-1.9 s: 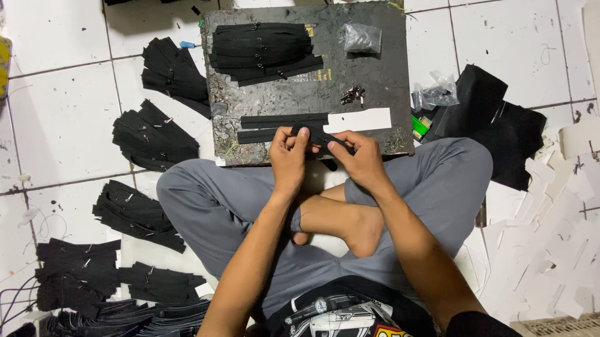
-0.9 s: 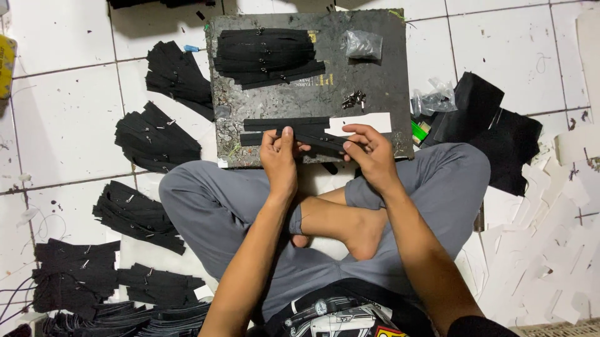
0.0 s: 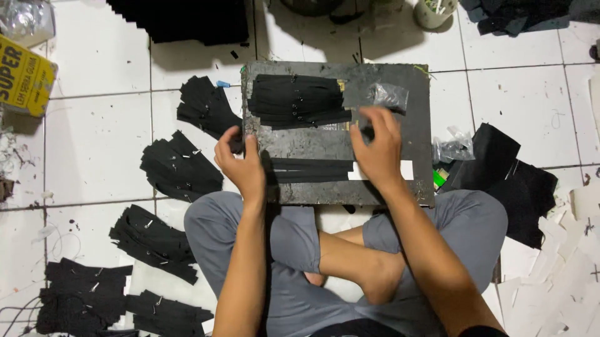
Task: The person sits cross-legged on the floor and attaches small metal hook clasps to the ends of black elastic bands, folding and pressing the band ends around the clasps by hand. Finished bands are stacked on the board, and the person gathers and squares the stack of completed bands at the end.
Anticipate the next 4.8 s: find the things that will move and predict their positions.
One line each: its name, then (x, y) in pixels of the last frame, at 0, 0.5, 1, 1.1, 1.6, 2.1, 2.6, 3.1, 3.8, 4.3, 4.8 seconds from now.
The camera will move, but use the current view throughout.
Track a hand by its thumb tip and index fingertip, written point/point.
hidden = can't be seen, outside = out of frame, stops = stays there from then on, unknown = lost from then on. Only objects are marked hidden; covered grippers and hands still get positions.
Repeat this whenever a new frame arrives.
black zipper band: (309, 164) (313, 167) (326, 165) (326, 165) (320, 167) (311, 160) (338, 182) (340, 187) (339, 193) (346, 204) (358, 233)
small metal slider clasp: hidden hidden hidden hidden (370, 143) (393, 142) (386, 170) (371, 174) (362, 178) (364, 182) (374, 176)
left hand: (255, 138)/(239, 129) (331, 169)/(332, 159) (332, 167)/(332, 163) (329, 166)/(330, 165) (325, 164)/(324, 163) (308, 154)/(308, 155) (340, 187)/(335, 169) (338, 186)/(334, 175) (337, 187)/(333, 175) (341, 187)/(345, 184) (360, 226)/(358, 216)
right hand: (353, 126)/(358, 111) (376, 175)/(372, 172) (381, 158)/(384, 152) (381, 159)/(382, 153) (374, 158)/(370, 149) (392, 147)/(396, 139) (390, 172)/(395, 158) (378, 175)/(374, 169) (368, 177)/(366, 172) (367, 180)/(367, 179) (378, 173)/(376, 174)

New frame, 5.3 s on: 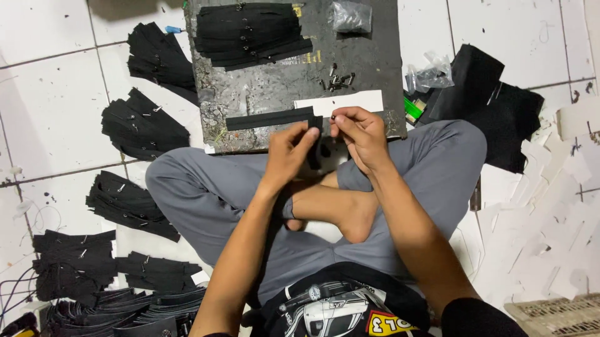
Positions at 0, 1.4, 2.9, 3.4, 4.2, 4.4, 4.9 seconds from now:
small metal slider clasp: (334, 118) (321, 128) stops
right hand: (339, 117)/(336, 113) (322, 133)/(323, 122) (327, 130)/(324, 125) stops

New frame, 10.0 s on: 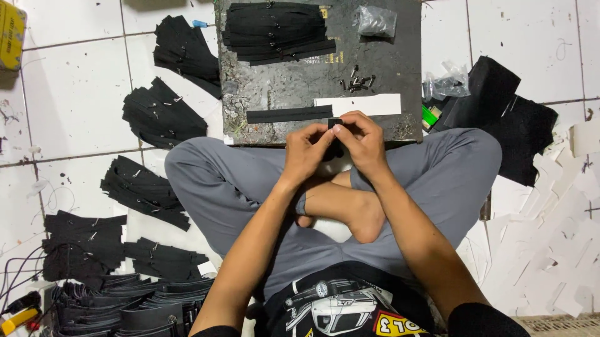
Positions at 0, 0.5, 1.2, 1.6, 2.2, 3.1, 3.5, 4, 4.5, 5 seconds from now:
black zipper band: (335, 145) (337, 148) (333, 145) (332, 135) (335, 136) (336, 130) (324, 125) (329, 126) (312, 123) (306, 104)
small metal slider clasp: hidden hidden hidden hidden hidden hidden (317, 127) (318, 127) (318, 126) (304, 102)
left hand: (332, 133)/(334, 132) (321, 127)/(322, 125) (320, 125)/(321, 124) (313, 120)/(315, 121) (310, 118)/(313, 117) (319, 121)/(315, 117) (288, 113)/(286, 110) (319, 121)/(314, 123) (291, 115)/(287, 121) (270, 99)/(270, 104)
right hand: (336, 127)/(337, 126) (332, 137)/(332, 120) (328, 130)/(328, 130) (323, 135)/(329, 122) (323, 127)/(329, 131) (325, 128)/(325, 125) (330, 135)/(326, 119) (330, 133)/(329, 118) (337, 134)/(332, 121) (338, 103)/(339, 90)

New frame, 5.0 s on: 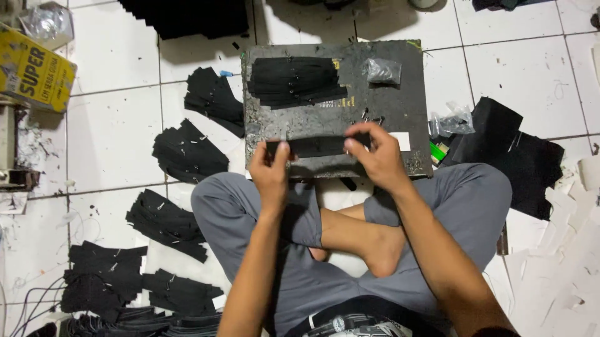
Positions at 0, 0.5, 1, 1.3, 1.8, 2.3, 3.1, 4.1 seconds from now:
black zipper band: (317, 146) (307, 104) stops
black zipper band: (307, 163) (307, 163) (315, 153) (363, 162) (368, 165) (352, 175) (342, 178) (355, 168)
left hand: (286, 143)/(285, 147) (293, 138)/(293, 132) (332, 154)/(330, 152) (346, 154)/(347, 153) (352, 166)/(353, 163) (348, 160)/(349, 156) (342, 159)/(345, 160) (348, 159)/(348, 160)
right hand: (348, 147)/(348, 136) (357, 145)/(355, 133) (380, 141)/(375, 138) (370, 159)/(365, 154) (364, 162)/(361, 142) (356, 169)/(355, 147) (353, 160)/(355, 155) (390, 139)/(389, 131)

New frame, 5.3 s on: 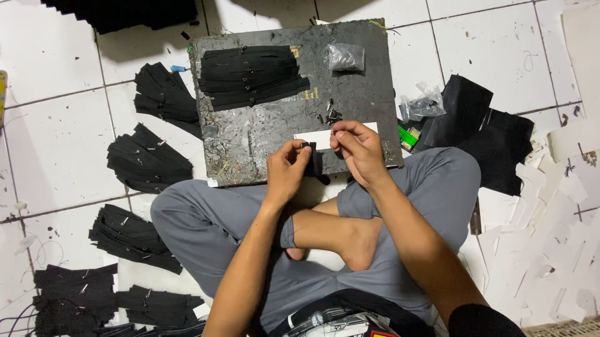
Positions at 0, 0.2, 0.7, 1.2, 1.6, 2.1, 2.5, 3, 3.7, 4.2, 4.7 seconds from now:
small metal slider clasp: (333, 132) (330, 131) (327, 133) (324, 143) (320, 145) (318, 149) (318, 152) (318, 149) (314, 149) stops
right hand: (339, 135)/(335, 129) (336, 133)/(329, 126) (335, 134)/(326, 127) (331, 139)/(327, 134) (326, 145)/(324, 140) (322, 149)/(322, 144) (322, 154)/(320, 148) (323, 151)/(320, 145) (320, 151)/(314, 150) (317, 152)/(319, 147) (319, 149)/(318, 142)

